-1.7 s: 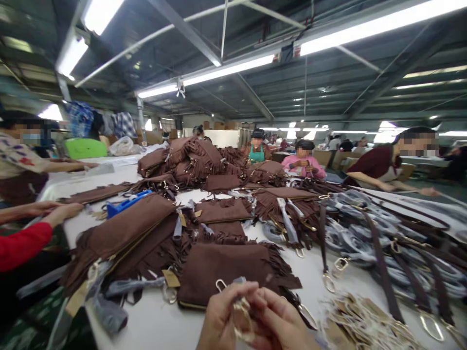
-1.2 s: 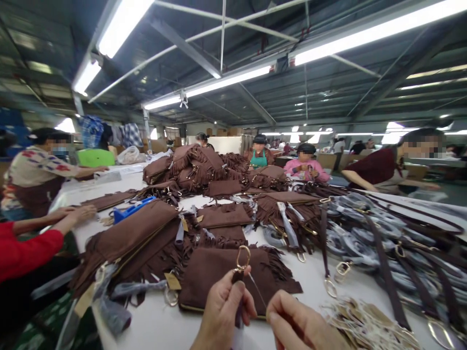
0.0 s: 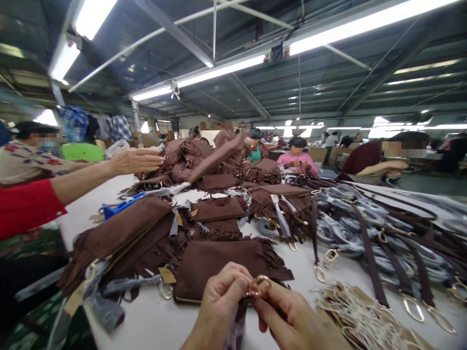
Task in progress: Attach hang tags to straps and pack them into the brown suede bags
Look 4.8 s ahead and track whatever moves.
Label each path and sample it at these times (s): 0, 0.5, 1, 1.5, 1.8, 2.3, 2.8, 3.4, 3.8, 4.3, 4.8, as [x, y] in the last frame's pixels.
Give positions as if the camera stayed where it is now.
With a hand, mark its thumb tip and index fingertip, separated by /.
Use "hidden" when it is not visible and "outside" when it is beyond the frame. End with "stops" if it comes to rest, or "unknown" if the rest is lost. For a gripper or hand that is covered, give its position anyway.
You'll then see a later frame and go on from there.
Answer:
brown suede fringed bag with gold zipper: [221, 267] [221, 267] [228, 274] [229, 272] [229, 273] [229, 273] [224, 261] [224, 265] [227, 268] [226, 266] [225, 265]
coiled brown strap in plastic with gold clasp: [241, 313] outside [248, 343] [258, 338] [258, 345] [261, 341] [221, 310] [216, 300] stops
left hand: [246, 277]/[255, 296] [255, 289]/[261, 304] [207, 283]/[205, 289] [208, 257]/[204, 267] [203, 259]/[210, 260] [195, 277]/[204, 278] [196, 268]/[199, 262] [195, 271]/[202, 270] [198, 274]/[203, 278] [195, 273]/[203, 269] [193, 270]/[199, 267]
right hand: [254, 298]/[262, 324] [248, 325]/outside [270, 348]/outside [245, 309]/[248, 324] [245, 316]/[250, 330] [240, 307]/[250, 324] [213, 285]/[213, 293] [209, 278]/[207, 286] [209, 280]/[207, 287] [209, 277]/[207, 282] [209, 281]/[207, 286]

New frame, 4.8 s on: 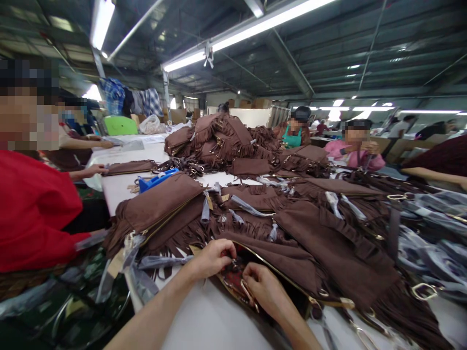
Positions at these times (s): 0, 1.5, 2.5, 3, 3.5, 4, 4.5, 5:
brown suede fringed bag with gold zipper: [266, 266] [280, 272] [280, 274] [277, 275] stops
coiled brown strap in plastic with gold clasp: [252, 298] [295, 340] [286, 329] [282, 328] [287, 345] stops
left hand: [227, 261]/[234, 261] [267, 276]/[266, 285] [269, 283]/[262, 288] [265, 280]/[260, 280] [255, 273]/[255, 282] stops
right hand: [244, 277]/[243, 283] [287, 267]/[282, 267] [275, 275]/[263, 266] [274, 279]/[263, 274] [267, 278]/[259, 281] [266, 278]/[257, 282] stops

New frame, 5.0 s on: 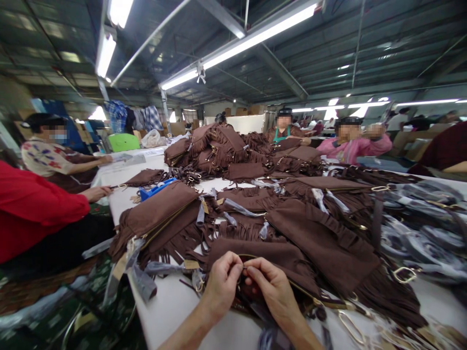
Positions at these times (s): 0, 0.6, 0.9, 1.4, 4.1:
brown suede fringed bag with gold zipper: [259, 266] [259, 267] [260, 266] [260, 269] [255, 278]
coiled brown strap in plastic with gold clasp: [266, 323] [266, 324] [266, 325] [267, 336] hidden
left hand: [241, 265]/[241, 273] [241, 263]/[241, 272] [241, 265]/[242, 273] [240, 268]/[242, 276] [276, 327]/[281, 327]
right hand: [246, 265]/[242, 270] [248, 266]/[243, 270] [247, 265]/[243, 269] [249, 270]/[244, 279] [362, 336]/[332, 313]

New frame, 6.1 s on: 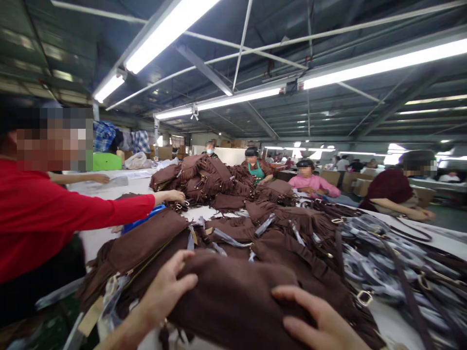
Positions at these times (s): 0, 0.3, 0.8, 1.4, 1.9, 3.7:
brown suede fringed bag with gold zipper: [233, 297] [162, 211] [163, 218] stops
brown suede fringed bag with gold zipper: [303, 267] [303, 267] [303, 269] [277, 231] [234, 299] hidden
left hand: [196, 281]/[197, 260] [141, 218]/[144, 214] [187, 249]/[195, 244] [217, 274]/[217, 261] [198, 347]/[209, 303] unknown
right hand: [288, 324]/[274, 298] [262, 218]/[258, 213] [305, 295]/[296, 280] [305, 226]/[305, 231] [280, 305]/[267, 291] outside

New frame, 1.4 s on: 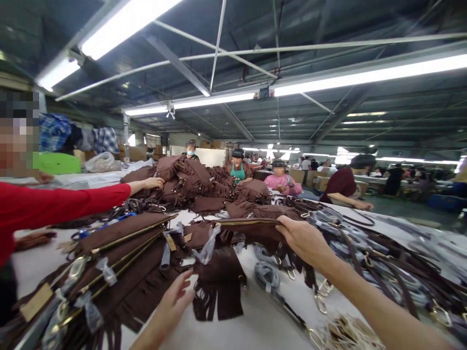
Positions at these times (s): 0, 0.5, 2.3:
brown suede fringed bag with gold zipper: [255, 233] [215, 313] hidden
left hand: [195, 288]/[196, 272] outside/[186, 323] unknown
right hand: [280, 226]/[280, 230] [260, 308]/[247, 295] outside

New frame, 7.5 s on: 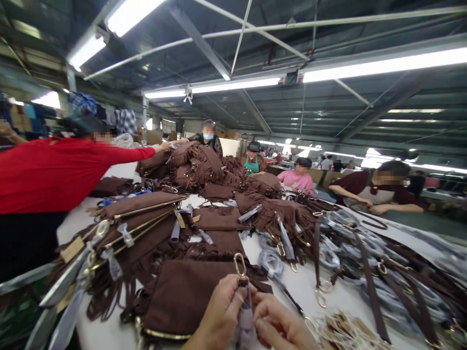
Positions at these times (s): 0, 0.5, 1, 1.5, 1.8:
coiled brown strap in plastic with gold clasp: [244, 309] [248, 310] [252, 314] stops
left hand: [245, 289]/[253, 296] [248, 282]/[252, 293] [254, 294]/[259, 283] [259, 295]/[257, 276] [257, 290]/[259, 295]
right hand: [252, 322]/[257, 337] [277, 313]/[282, 332] [272, 311]/[276, 332] [276, 313]/[275, 327] [268, 306]/[269, 324]

